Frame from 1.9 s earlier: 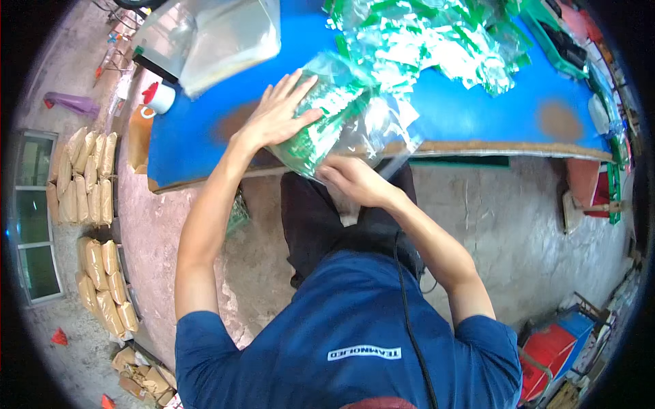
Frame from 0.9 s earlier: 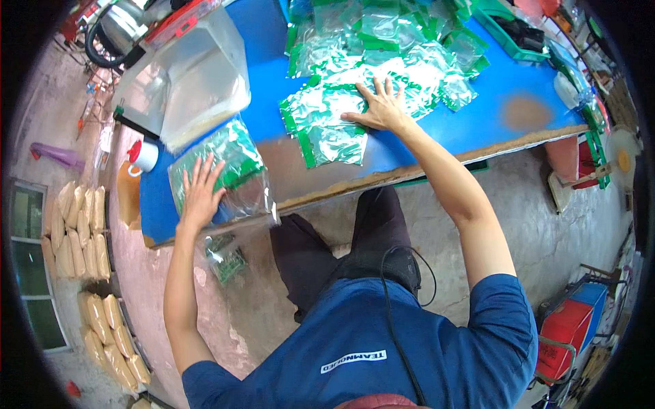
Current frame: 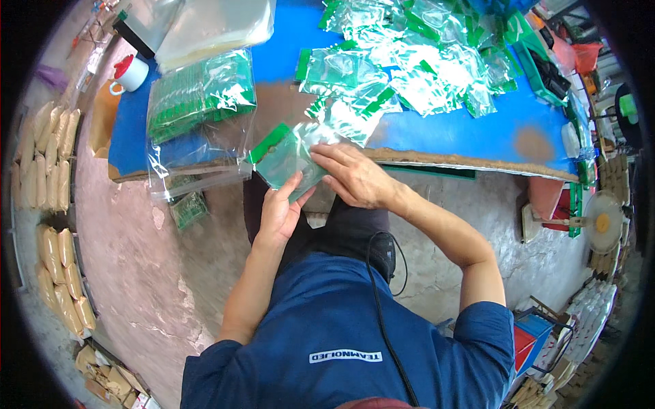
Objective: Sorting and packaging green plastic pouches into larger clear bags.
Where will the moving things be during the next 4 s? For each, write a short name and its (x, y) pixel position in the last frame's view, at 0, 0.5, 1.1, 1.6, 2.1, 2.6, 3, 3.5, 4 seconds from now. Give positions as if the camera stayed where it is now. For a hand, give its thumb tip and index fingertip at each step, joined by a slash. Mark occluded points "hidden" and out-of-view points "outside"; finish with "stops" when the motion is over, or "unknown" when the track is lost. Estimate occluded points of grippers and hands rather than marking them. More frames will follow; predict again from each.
stack of green-edged pouches: (287, 158) (287, 158) (282, 155) (277, 156) (290, 152) (260, 161) (297, 155) (319, 152) (307, 151)
left hand: (296, 174)/(296, 165) (293, 170)/(296, 161) (288, 174)/(289, 160) (279, 174)/(277, 159) (299, 170)/(298, 159) (269, 180)/(269, 163) (298, 175)/(304, 161) (314, 174)/(319, 159) (307, 173)/(310, 158)
right hand: (325, 186)/(314, 155) (324, 153)/(313, 134) (343, 90)/(350, 70) (319, 128)/(325, 111) (342, 140)/(334, 126) (293, 124)/(297, 115) (355, 133)/(355, 121) (362, 151)/(360, 144) (356, 130)/(360, 132)

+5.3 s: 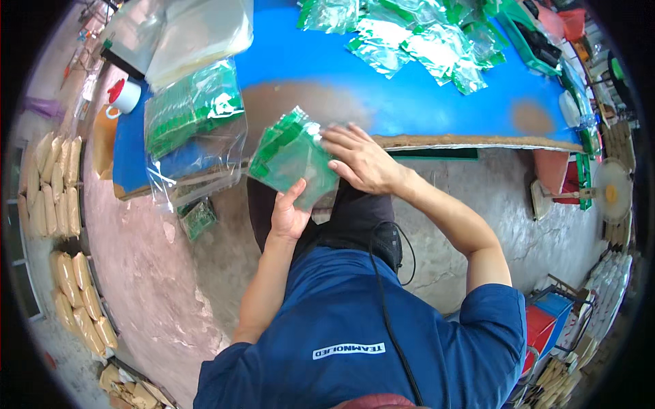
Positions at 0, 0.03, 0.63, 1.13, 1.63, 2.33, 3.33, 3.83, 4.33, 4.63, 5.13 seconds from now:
stack of green-edged pouches: (293, 158) (294, 159) (295, 152) (298, 151) (291, 157) (275, 158) (282, 161) (282, 154) (279, 159) (289, 160) (299, 155)
left hand: (298, 183)/(300, 165) (299, 181)/(301, 162) (287, 179)/(292, 162) (288, 181)/(293, 160) (295, 182)/(299, 166) (277, 188)/(280, 166) (281, 192)/(281, 170) (282, 191)/(281, 168) (281, 190)/(283, 165) (289, 186)/(290, 161) (291, 185)/(297, 162)
right hand: (341, 150)/(337, 128) (340, 142)/(334, 125) (413, 45)/(429, 34) (356, 50)/(379, 56) (338, 145)/(329, 127) (344, 108)/(341, 84) (263, 70)/(271, 62) (321, 83)/(331, 74) (314, 138)/(307, 130) (338, 67)/(352, 44) (357, 88)/(368, 65)

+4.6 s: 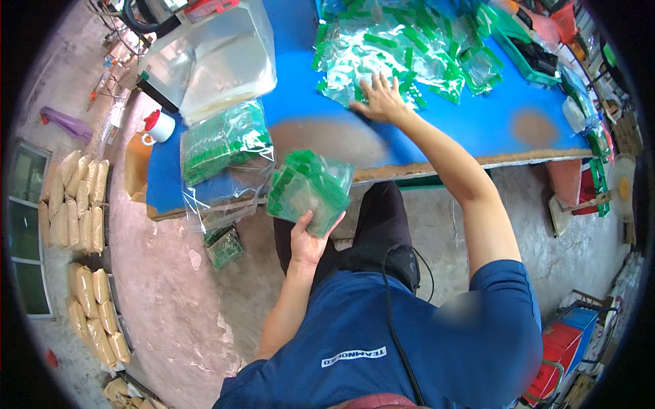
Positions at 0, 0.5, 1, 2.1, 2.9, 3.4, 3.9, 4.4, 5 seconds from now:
stack of green-edged pouches: (309, 191) (317, 186) (303, 191) (301, 193) (293, 192) (308, 131) (315, 129) (318, 132) (331, 193)
left hand: (310, 215)/(310, 193) (312, 214)/(316, 193) (293, 224)/(308, 197) (289, 228)/(295, 205) (289, 228)/(291, 205) (320, 174)/(305, 137) (329, 155)/(289, 109) (328, 160)/(298, 116) (321, 219)/(323, 178)
right hand: (348, 104)/(359, 81) (366, 122)/(374, 100) (338, 176)/(333, 166) (331, 138)/(333, 116) (314, 155)/(316, 156) (324, 169)/(326, 93) (326, 160)/(328, 112) (329, 160)/(331, 117) (345, 187)/(317, 222)

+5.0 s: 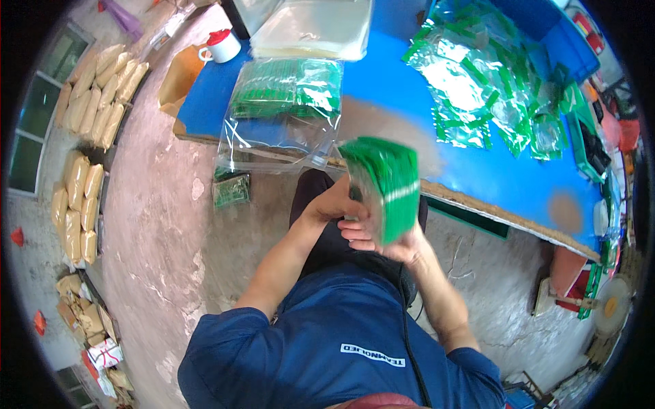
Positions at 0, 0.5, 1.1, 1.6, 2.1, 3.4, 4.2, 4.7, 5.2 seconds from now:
large clear bag of green pouches: (285, 102) (285, 102) (286, 102) (303, 99) (331, 113) (376, 133) (381, 121) (378, 119) (376, 124)
stack of green-edged pouches: (384, 189) (379, 199) (417, 137) (297, 182) (362, 99) hidden hidden hidden hidden
left hand: (367, 210)/(382, 171) (355, 195)/(341, 140) (266, 129)/(262, 126) (275, 119)/(271, 115) (370, 126)/(366, 121) (356, 109)/(353, 82) (318, 186)/(303, 171) (314, 160)/(307, 153) (314, 192)/(315, 191)
right hand: (398, 189)/(356, 209) (381, 220)/(412, 160) (408, 152)/(455, 129) (312, 171)/(312, 152) (337, 107)/(339, 99) (371, 151)/(413, 120) (343, 161)/(344, 148) (342, 162)/(342, 148) (336, 185)/(331, 172)

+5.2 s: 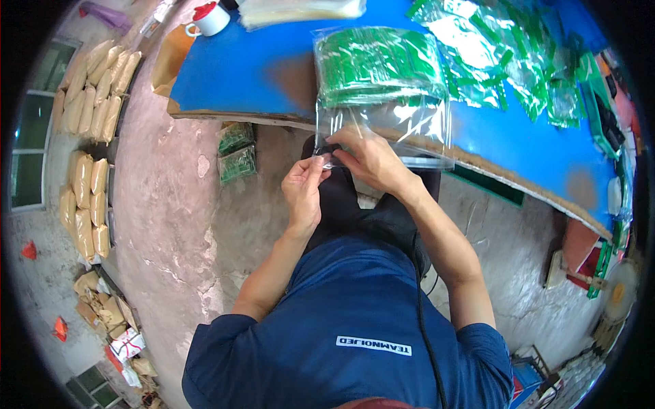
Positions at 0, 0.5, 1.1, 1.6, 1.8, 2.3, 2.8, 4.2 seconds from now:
large clear bag of green pouches: (382, 82) (392, 88) (382, 91) (394, 88) (393, 85) (386, 21) (374, 54) (363, 110)
left hand: (319, 159)/(320, 158) (339, 63)/(323, 50) (310, 111)/(312, 103) (322, 139)/(332, 133) (328, 136)/(331, 132) outside (247, 9)/(254, 5) (282, 103)/(280, 109)
right hand: (342, 150)/(336, 136) (338, 175)/(342, 171) (526, 268)/(523, 268) (450, 154)/(446, 146) (448, 148)/(447, 141) outside (466, 15)/(465, 17) (427, 122)/(434, 136)

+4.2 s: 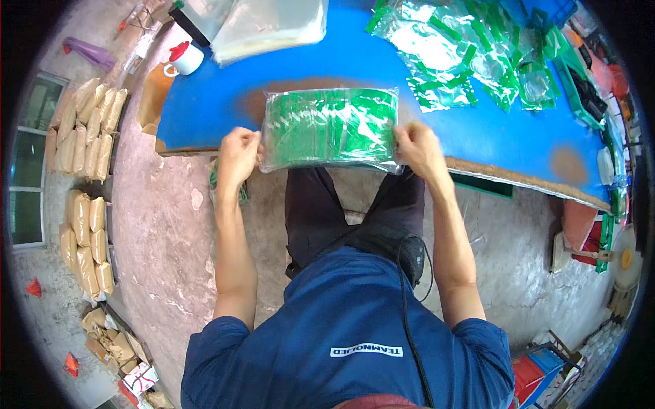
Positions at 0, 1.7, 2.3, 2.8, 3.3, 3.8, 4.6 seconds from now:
large clear bag of green pouches: (331, 128) (217, 183) stops
stack of green-edged pouches: hidden hidden (377, 108) (368, 137) (321, 147) (321, 149) (328, 149)
left hand: (257, 132)/(256, 137) (250, 188)/(275, 192) (334, 175)/(349, 178) (332, 151)/(346, 158) (324, 160)/(322, 149) (322, 168)/(321, 154) (323, 168)/(324, 155)
right hand: (396, 129)/(405, 141) (432, 53)/(463, 35) (406, 85)/(421, 59) (378, 174)/(371, 154) (351, 170)/(350, 136) (367, 143)/(390, 109) (367, 142)/(373, 127)

